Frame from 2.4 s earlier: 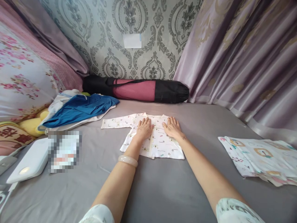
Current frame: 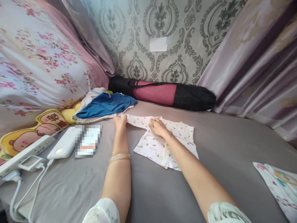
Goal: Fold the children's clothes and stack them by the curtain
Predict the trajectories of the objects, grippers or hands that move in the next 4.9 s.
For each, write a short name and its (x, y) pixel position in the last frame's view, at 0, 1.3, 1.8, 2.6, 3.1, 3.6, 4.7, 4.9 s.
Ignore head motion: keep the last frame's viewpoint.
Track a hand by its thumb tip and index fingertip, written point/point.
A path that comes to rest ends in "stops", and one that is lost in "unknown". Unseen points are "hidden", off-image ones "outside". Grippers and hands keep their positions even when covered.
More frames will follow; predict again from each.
white patterned baby shirt: (163, 140) (172, 147) (169, 144) stops
left hand: (126, 117)/(125, 117) (171, 114)/(166, 111) (153, 118)/(153, 113) (164, 125)/(164, 119) (167, 129)/(166, 123) (167, 128)/(164, 120) (152, 142)/(155, 136) (150, 146)/(153, 137)
right hand: (150, 125)/(150, 121) (177, 121)/(170, 123) (173, 128)/(171, 124) (175, 128)/(173, 121) (170, 130)/(169, 123) (174, 129)/(174, 123) (173, 151)/(171, 140) (182, 157)/(179, 145)

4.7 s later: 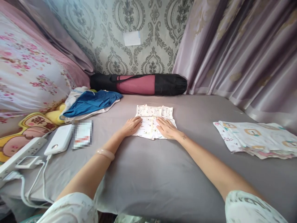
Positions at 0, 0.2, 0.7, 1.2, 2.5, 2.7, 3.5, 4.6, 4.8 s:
white patterned baby shirt: (153, 122) (153, 122) (153, 122) (153, 122) (154, 122) (154, 121) (156, 131) (156, 121) (156, 121)
left hand: (141, 124)/(143, 120) (139, 127)/(141, 121) (155, 134)/(154, 125) (144, 141)/(147, 130) (140, 130)/(140, 131) (142, 131)/(144, 128) (137, 142)/(142, 142) unknown
right hand: (158, 126)/(156, 120) (165, 129)/(163, 122) (153, 138)/(152, 128) (167, 138)/(163, 130) (176, 134)/(164, 131) (173, 132)/(162, 130) (185, 146)/(167, 142) (170, 115)/(170, 113) (173, 114)/(175, 114)

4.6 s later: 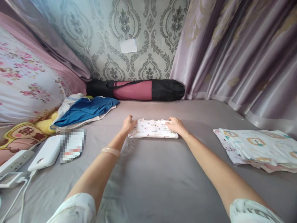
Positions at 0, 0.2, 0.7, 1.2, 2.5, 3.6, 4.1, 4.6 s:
right hand: (167, 122)/(168, 120) (171, 121)/(173, 121) (174, 129)/(176, 135) (173, 131)/(176, 135) (153, 129)/(151, 122) (156, 129)/(156, 122) (162, 127)/(164, 121) (165, 128)/(168, 122)

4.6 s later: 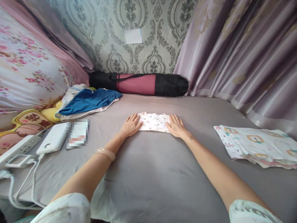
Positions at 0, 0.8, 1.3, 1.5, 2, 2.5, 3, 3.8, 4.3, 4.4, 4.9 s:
left hand: (142, 123)/(140, 116) (140, 121)/(140, 115) (139, 121)/(139, 115) (138, 120)/(138, 114) (132, 116)/(134, 113) (129, 114)/(132, 112) (128, 114)/(131, 112) (128, 114)/(131, 111) (142, 124)/(142, 118) stops
right hand: (166, 123)/(170, 117) (159, 119)/(161, 113) (154, 121)/(154, 116) (150, 120)/(151, 114) (145, 120)/(147, 114) (141, 120)/(143, 114) (137, 120)/(140, 114) (133, 117)/(133, 111) (148, 122)/(147, 116) (148, 121)/(147, 115) (158, 122)/(158, 116)

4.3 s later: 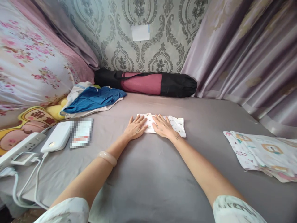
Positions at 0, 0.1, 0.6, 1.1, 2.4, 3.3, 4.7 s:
white patterned baby shirt: (160, 125) (160, 125) (160, 125) (160, 125) (161, 124) (162, 123) (161, 135)
left hand: (147, 126)/(147, 119) (147, 126)/(147, 119) (147, 126)/(147, 119) (147, 127)/(147, 119) (145, 118)/(144, 116) (145, 114)/(143, 115) (154, 133)/(154, 129)
right hand: (153, 124)/(152, 117) (153, 123)/(152, 117) (164, 125)/(163, 118) (171, 123)/(174, 117) (177, 122)/(175, 120) (181, 118)/(181, 116) (170, 133)/(164, 128)

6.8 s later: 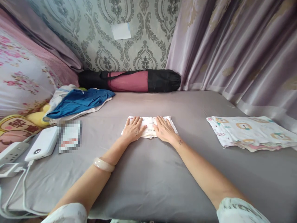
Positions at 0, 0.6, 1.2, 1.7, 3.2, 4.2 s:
left hand: (145, 125)/(143, 118) (140, 124)/(137, 118) (137, 124)/(135, 118) (133, 120)/(133, 115) (122, 119)/(125, 114) (125, 117)/(126, 114)
right hand: (155, 125)/(156, 118) (158, 123)/(161, 117) (161, 122)/(166, 116) (154, 124)/(155, 117) (135, 125)/(140, 117) (128, 124)/(130, 116)

